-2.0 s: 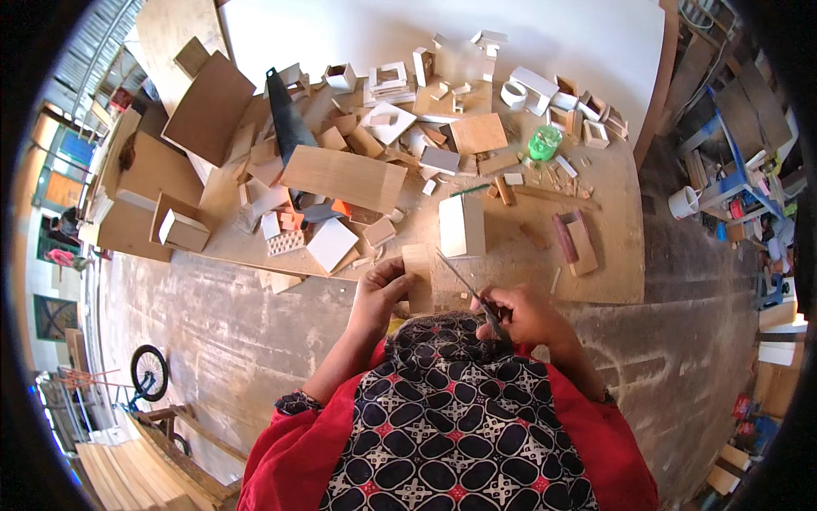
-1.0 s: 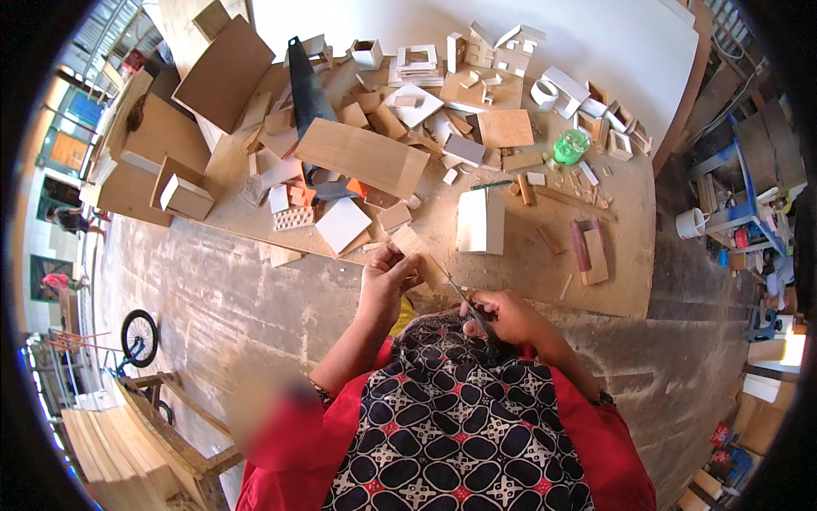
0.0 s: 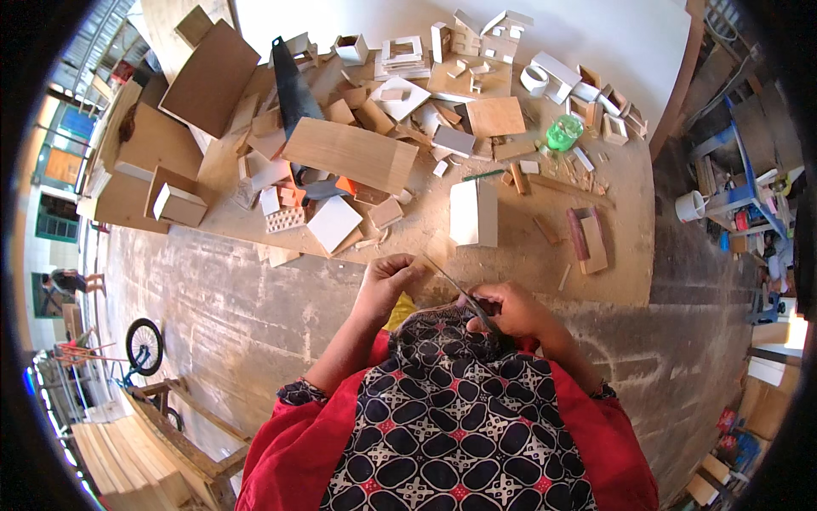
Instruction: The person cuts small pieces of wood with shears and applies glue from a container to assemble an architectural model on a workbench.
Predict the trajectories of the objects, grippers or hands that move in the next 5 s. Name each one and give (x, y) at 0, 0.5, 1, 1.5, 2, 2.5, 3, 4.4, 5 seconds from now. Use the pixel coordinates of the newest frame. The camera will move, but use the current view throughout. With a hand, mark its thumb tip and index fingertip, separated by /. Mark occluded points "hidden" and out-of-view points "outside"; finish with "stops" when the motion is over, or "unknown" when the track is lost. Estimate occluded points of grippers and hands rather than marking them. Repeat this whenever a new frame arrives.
black-handled metal scissors: (463, 294) (483, 294) (513, 319) (517, 334) (547, 304) (574, 282) (572, 277) (610, 230) (619, 226)
thin tan wood veneer piece: (428, 264) (461, 268) (498, 289) (508, 297) (535, 273) (557, 254) (553, 247) (544, 222) (581, 235)
left hand: (420, 269)/(428, 269) (448, 280)/(457, 276) (487, 296)/(492, 301) (501, 302)/(504, 309) (528, 277)/(529, 285) (552, 257)/(553, 267) (550, 254)/(548, 265) (541, 223)/(540, 209) (563, 231)/(559, 228)
right hand: (468, 330)/(464, 305) (487, 335)/(482, 313) (505, 357)/(504, 331) (502, 360)/(507, 336) (540, 335)/(537, 316) (577, 312)/(570, 295) (576, 304)/(570, 288) (603, 258)/(624, 222) (600, 236)/(601, 227)

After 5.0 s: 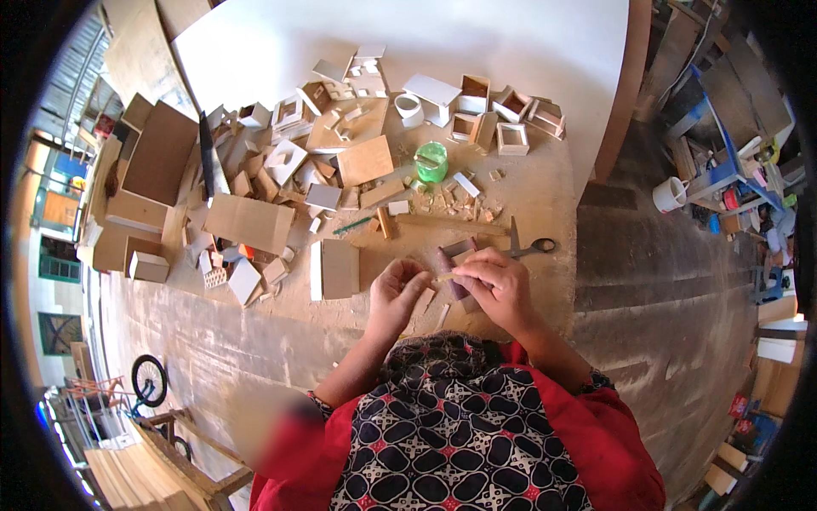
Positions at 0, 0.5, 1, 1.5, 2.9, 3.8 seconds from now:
thin tan wood veneer piece: (443, 277) (435, 296) stops
left hand: (424, 274)/(424, 270) (426, 292)/(430, 290) (423, 296)/(424, 290) (405, 291)/(420, 297) (427, 310)/(427, 305) (432, 309)/(435, 302)
right hand: (462, 277)/(460, 268) (451, 305)/(449, 297) (452, 311)/(448, 291) (447, 303)/(446, 294) (445, 305)/(446, 299) (441, 288)/(443, 287)

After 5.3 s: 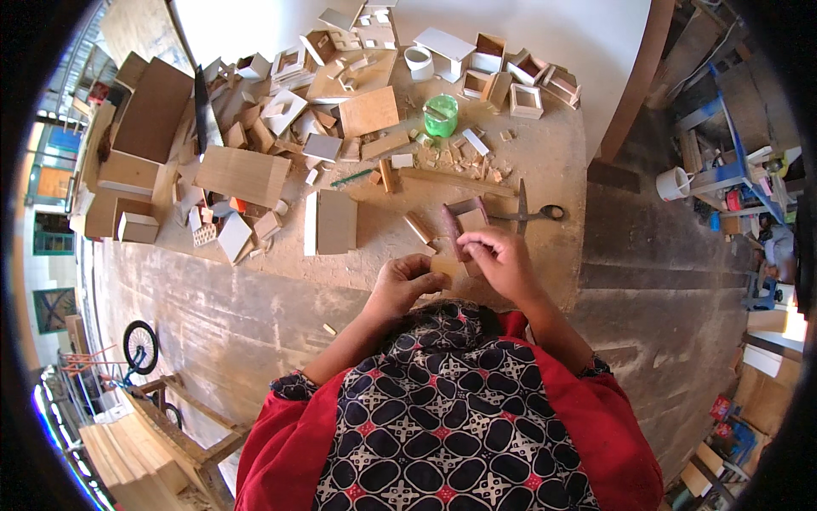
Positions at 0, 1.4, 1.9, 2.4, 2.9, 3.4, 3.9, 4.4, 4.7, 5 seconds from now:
black-handled metal scissors: (525, 217) (535, 238) (505, 268) (471, 283) (469, 282) (471, 283) (483, 283) (476, 285) (461, 295) (466, 282)
thin tan wood veneer piece: (444, 268) (434, 255) (434, 249) (431, 248) (431, 248) (438, 258) (445, 264) (440, 261) (392, 247) (403, 252)
left hand: (441, 277)/(444, 273) (431, 262)/(431, 262) (436, 258)/(436, 255) (432, 258)/(436, 254) (434, 256)/(437, 250) (441, 266)/(440, 260) (444, 273)/(447, 267) (440, 270)/(445, 265) (390, 253)/(396, 252) (398, 258)/(399, 255)
right hand: (473, 245)/(466, 238) (538, 264)/(548, 238) (502, 305)/(510, 270) (476, 322)/(487, 294) (472, 318)/(481, 295) (472, 318)/(481, 295) (473, 307)/(477, 292) (472, 312)/(474, 295) (472, 323)/(479, 299) (468, 313)/(474, 290)

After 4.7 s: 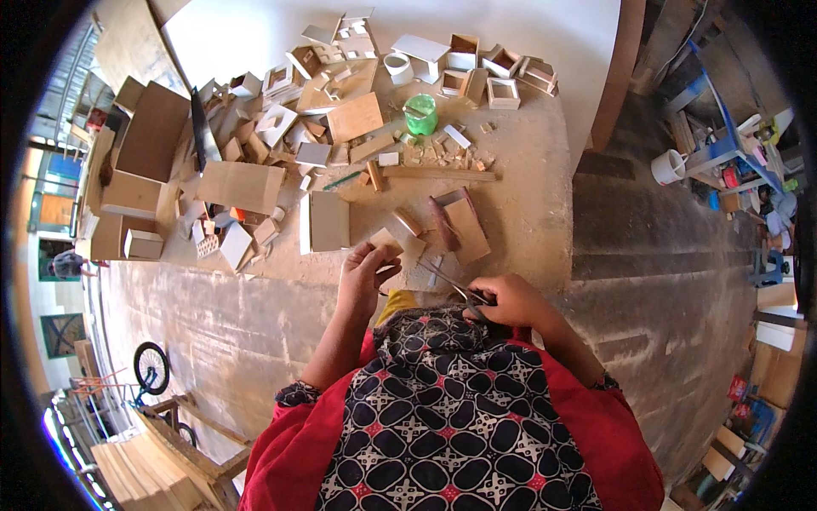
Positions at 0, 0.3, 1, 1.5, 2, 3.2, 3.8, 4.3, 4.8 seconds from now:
black-handled metal scissors: (454, 285) (458, 272) (448, 272) (448, 274) (454, 276) (439, 281) (438, 285) (432, 290) (432, 289)
thin tan wood veneer piece: (384, 243) (395, 248) (406, 242) (411, 249) (413, 255) (405, 259) (406, 260) (400, 261) (396, 260)
left hand: (382, 249)/(388, 247) (391, 253)/(391, 251) (405, 244)/(404, 247) (418, 255)/(418, 248) (414, 257)/(418, 256) (410, 260)/(410, 256) (407, 258)/(413, 264) (396, 265)/(401, 269) (393, 263)/(398, 269)
right hand: (468, 312)/(474, 289) (463, 302)/(468, 279) (452, 303)/(459, 283) (451, 303)/(455, 282) (455, 304)/(459, 285) (442, 306)/(451, 289) (440, 309)/(454, 293) (434, 313)/(437, 283) (439, 318)/(438, 289)

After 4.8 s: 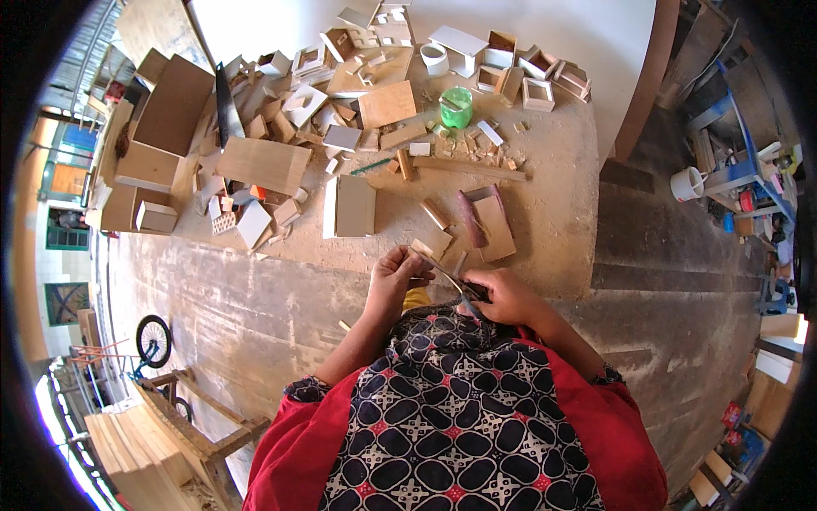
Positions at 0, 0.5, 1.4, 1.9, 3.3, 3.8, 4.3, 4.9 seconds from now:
thin tan wood veneer piece: (420, 252) (426, 253) (431, 250) (428, 250) (403, 269) (403, 267) (403, 261) (407, 254)
left hand: (417, 254)/(421, 260) (424, 256)/(428, 262) (428, 256)/(433, 262) (425, 255)/(433, 259) (402, 272)/(409, 278) (403, 269)/(410, 272) (403, 264)/(410, 268) (407, 254)/(413, 258)
right hand: (459, 313)/(460, 284) (461, 312)/(463, 285) (466, 308)/(466, 286) (463, 304)/(464, 280) (452, 309)/(446, 295) (451, 306)/(443, 293) (450, 305)/(444, 288) (452, 295)/(447, 277)

